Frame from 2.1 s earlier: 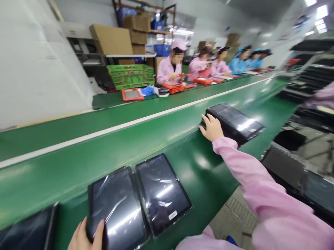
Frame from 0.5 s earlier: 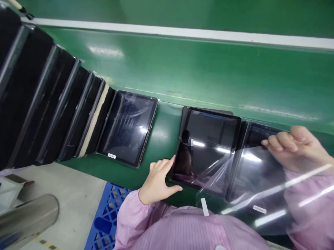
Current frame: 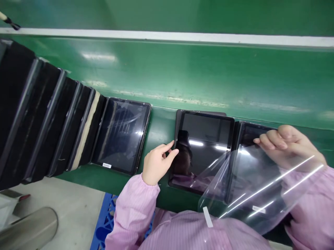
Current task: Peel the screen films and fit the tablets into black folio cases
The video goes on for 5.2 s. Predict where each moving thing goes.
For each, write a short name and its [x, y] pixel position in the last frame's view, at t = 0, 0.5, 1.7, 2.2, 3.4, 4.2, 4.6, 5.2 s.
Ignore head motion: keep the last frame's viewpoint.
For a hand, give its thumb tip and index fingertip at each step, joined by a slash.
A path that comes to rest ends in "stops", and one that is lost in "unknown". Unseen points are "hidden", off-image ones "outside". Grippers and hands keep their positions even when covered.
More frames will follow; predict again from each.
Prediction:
clear screen film: [256, 189] [229, 175] [178, 153] [212, 161] stops
clear screen film: [261, 170] [261, 170] [261, 170] [261, 170] [266, 180] [302, 199] [295, 197] [287, 186]
left hand: [174, 149]/[174, 143] [168, 146]/[170, 141] [174, 168]/[170, 146] [187, 172]/[192, 155] [220, 176]/[227, 159] [220, 177]/[227, 160] [240, 198]/[238, 164] [235, 192]/[233, 162]
right hand: [269, 141]/[287, 143] [268, 162]/[270, 169] [209, 108]/[205, 96] [307, 120]/[305, 113] [319, 152]/[319, 152] [331, 150]/[329, 150] outside/[323, 146] [332, 146]/outside

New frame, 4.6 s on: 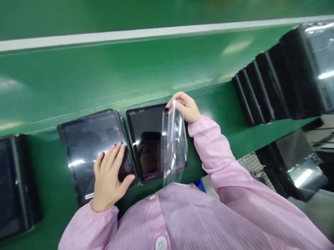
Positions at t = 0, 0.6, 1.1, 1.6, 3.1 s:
black tablet: [97, 156] [97, 156] [97, 156] [97, 156] [108, 157]
black tablet: [156, 142] [156, 142] [156, 142] [156, 142] [160, 134]
clear screen film: [97, 156] [97, 156] [97, 156] [97, 156] [108, 157]
clear screen film: [174, 144] [162, 142] [143, 139] [136, 165] [156, 155]
left hand: [135, 171]/[125, 145] [143, 166]/[128, 143] [141, 165]/[132, 147] [138, 165]/[134, 145] [79, 168]/[72, 158]
right hand: [172, 102]/[174, 101] [152, 102]/[156, 97] [149, 167]/[139, 141] [161, 190]/[148, 196] [174, 134]/[178, 116]

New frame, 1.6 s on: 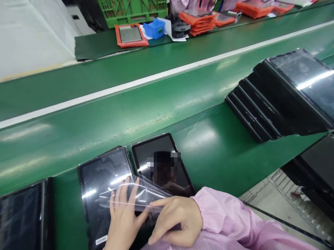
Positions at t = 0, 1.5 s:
black tablet: [107, 194] [115, 194]
clear screen film: [107, 194] [115, 194]
clear screen film: [141, 201] [159, 174]
left hand: [144, 200]/[138, 179] [88, 210]/[83, 197]
right hand: [165, 234]/[152, 244] [169, 171]/[175, 147]

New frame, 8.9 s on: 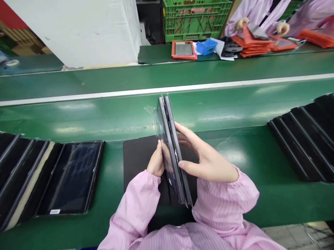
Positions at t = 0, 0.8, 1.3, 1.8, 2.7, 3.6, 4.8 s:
black tablet: [169, 151] [173, 164] [167, 188] [153, 206] [162, 212] [162, 216] [174, 222]
black tablet: [178, 150] [183, 163] [180, 187] [164, 205] [176, 213] [176, 217] [188, 223]
left hand: [164, 140]/[171, 141] [172, 141]/[174, 142] unknown
right hand: [179, 162]/[171, 121] [188, 167]/[184, 128] [176, 170]/[182, 112] [165, 182]/[165, 134] [172, 174]/[174, 125] [173, 179]/[173, 126] [185, 168]/[182, 130]

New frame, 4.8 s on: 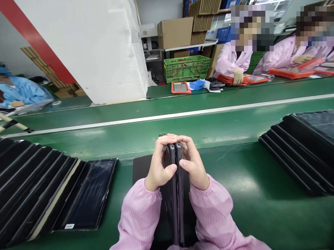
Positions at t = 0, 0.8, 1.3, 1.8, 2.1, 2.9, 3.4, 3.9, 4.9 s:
black tablet: [173, 191] [173, 192] [174, 188] [166, 188] [161, 176] [171, 164] [172, 167] [172, 170] [170, 167]
black tablet: [181, 191] [181, 192] [186, 187] [175, 178] [170, 172] [183, 161] [184, 163] [185, 168] [182, 166]
left hand: [179, 168]/[177, 143] [182, 168]/[178, 149] [161, 166]/[157, 146] [143, 142]/[155, 150] [144, 137]/[154, 145] [153, 133]/[154, 146] [155, 133]/[156, 146] [156, 135]/[160, 146] [153, 135]/[154, 148]
right hand: [177, 160]/[175, 140] [179, 162]/[175, 144] [183, 165]/[177, 148] [186, 216]/[176, 149] [171, 174]/[165, 147] [184, 159]/[175, 139] [184, 160]/[176, 141] [180, 156]/[176, 143] [179, 153]/[172, 144]

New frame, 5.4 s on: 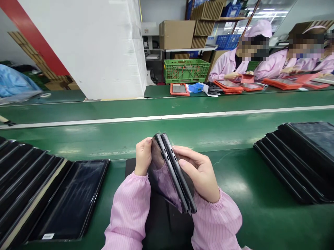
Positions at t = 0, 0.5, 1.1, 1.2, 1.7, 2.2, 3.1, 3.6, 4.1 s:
black tablet: [166, 174] [166, 174] [167, 167] [165, 166] [165, 166] [164, 182] [162, 202] [163, 196] [153, 197]
black tablet: [180, 172] [179, 172] [181, 162] [178, 162] [176, 161] [178, 179] [177, 198] [179, 194] [169, 187]
left hand: [149, 138]/[149, 150] [150, 138]/[153, 149] [149, 136]/[147, 150] [148, 136]/[146, 149] [144, 137]/[143, 150] [145, 143]/[151, 152] [151, 150]/[164, 153] [149, 148]/[159, 151] [134, 142]/[143, 146]
right hand: [178, 160]/[171, 150] [178, 163]/[172, 149] [183, 165]/[172, 148] [183, 163]/[171, 150] [186, 181]/[170, 152] [178, 187]/[169, 158] [175, 201]/[166, 165] [162, 199]/[158, 157] [152, 217]/[152, 157]

